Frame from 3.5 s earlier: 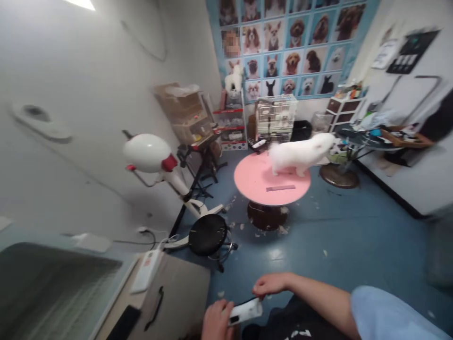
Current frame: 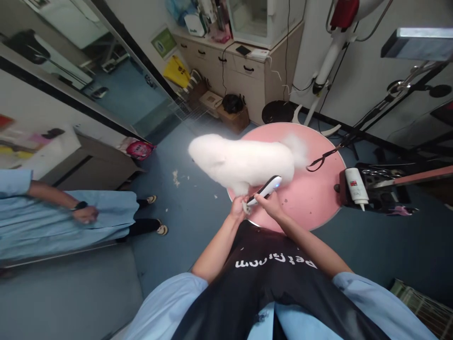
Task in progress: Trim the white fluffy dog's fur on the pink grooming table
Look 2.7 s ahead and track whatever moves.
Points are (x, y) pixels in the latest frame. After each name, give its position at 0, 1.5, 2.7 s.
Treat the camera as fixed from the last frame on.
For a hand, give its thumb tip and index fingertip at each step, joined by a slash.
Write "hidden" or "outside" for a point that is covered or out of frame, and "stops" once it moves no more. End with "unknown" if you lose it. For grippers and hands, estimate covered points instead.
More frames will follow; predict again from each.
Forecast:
white and black electric pet clipper: (265, 190) (281, 200) (277, 196)
right hand: (254, 195)/(257, 196) (269, 200)/(272, 201) (268, 197)/(271, 196)

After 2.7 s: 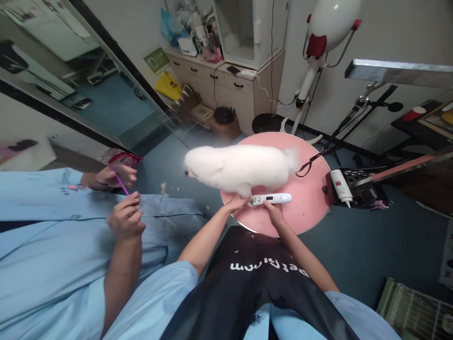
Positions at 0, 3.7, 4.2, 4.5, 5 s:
white and black electric pet clipper: (272, 199) (269, 207) (272, 209) (269, 209) (268, 208)
white fluffy dog: (242, 167) (253, 171) (252, 169) (250, 169) (245, 168)
left hand: (171, 199)/(175, 206) (252, 203)/(254, 199) (253, 199)/(252, 200) stops
right hand: (263, 200)/(266, 200) (257, 208)/(262, 202) stops

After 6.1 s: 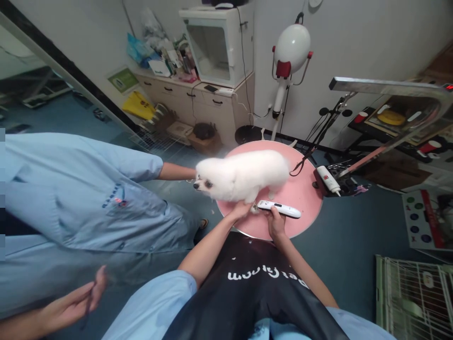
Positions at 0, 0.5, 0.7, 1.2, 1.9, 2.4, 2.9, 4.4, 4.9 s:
white and black electric pet clipper: (279, 209) (275, 206) (275, 205) (272, 208) (273, 196) (264, 198) (267, 199) (257, 206) (307, 237)
left hand: (254, 202)/(255, 204) (253, 199)/(253, 202) (253, 200)/(253, 199) (254, 200)/(253, 200) (252, 203)/(253, 202) (252, 204)/(251, 206) (251, 202)/(251, 200) (245, 194)/(243, 193) (246, 208)/(247, 211)
right hand: (270, 205)/(273, 206) (270, 202)/(272, 205) (269, 202)/(270, 205) (263, 202)/(265, 204) (263, 199)/(269, 194) (255, 205)/(258, 196) (260, 204)/(263, 197) (250, 209)/(252, 203) (298, 234)/(302, 232)

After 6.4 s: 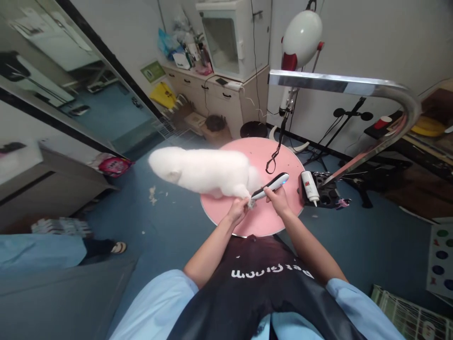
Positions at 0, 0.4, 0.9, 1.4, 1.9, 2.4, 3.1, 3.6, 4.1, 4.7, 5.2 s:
white and black electric pet clipper: (270, 187) (263, 184) (261, 186) (262, 193) (267, 197) (268, 199) (267, 194) (274, 206) (271, 208) (267, 207) (268, 205)
left hand: (253, 198)/(252, 197) (251, 194)/(252, 195) (251, 193)/(252, 193) (248, 193)/(252, 191) (248, 193)/(250, 191) (249, 194)/(251, 192) (249, 191)/(252, 190) (250, 189)/(252, 188) (249, 191)/(252, 189) stops
right hand: (263, 188)/(267, 192) (256, 187)/(262, 186) (252, 190)/(257, 187) (254, 197)/(255, 194) (260, 201)/(265, 193) (258, 197)/(261, 194) (256, 196)/(258, 195) (267, 202)/(270, 205) (267, 204)/(268, 207) (265, 203)/(267, 206) (264, 202)/(265, 204)

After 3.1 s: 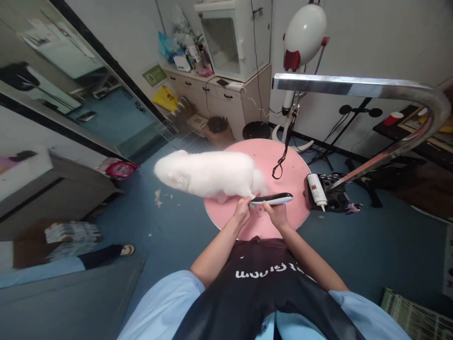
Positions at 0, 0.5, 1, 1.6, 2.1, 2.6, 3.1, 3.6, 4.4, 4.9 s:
white and black electric pet clipper: (273, 199) (280, 211) (277, 213) (273, 213) (274, 210) (275, 212) (270, 215) (268, 207) (271, 208) (275, 210)
right hand: (262, 202)/(263, 200) (273, 207)/(276, 209) (273, 209)/(274, 212) (271, 208)/(272, 211) (270, 207)/(271, 208) (272, 211)/(274, 209) (259, 214)/(266, 208) (258, 208)/(261, 202) (259, 215)/(259, 205) (264, 211)/(271, 205)

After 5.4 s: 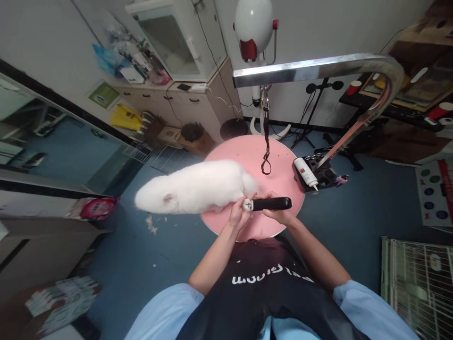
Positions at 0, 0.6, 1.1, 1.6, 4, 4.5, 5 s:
white and black electric pet clipper: (272, 204) (269, 206) (269, 208) (297, 222) (304, 227) (287, 215) (285, 210)
white fluffy dog: (195, 186) (194, 187) (195, 187) (198, 186) hidden (220, 197) (225, 189)
left hand: (246, 196)/(250, 196) (244, 197)/(245, 199) (245, 197)/(246, 199) (256, 219)/(253, 218) unknown
right hand: (260, 212)/(261, 201) (260, 206)/(261, 203) (258, 208)/(259, 206) (285, 226)/(289, 224) (298, 226)/(298, 219) (283, 217)/(280, 205) (286, 203)/(277, 202)

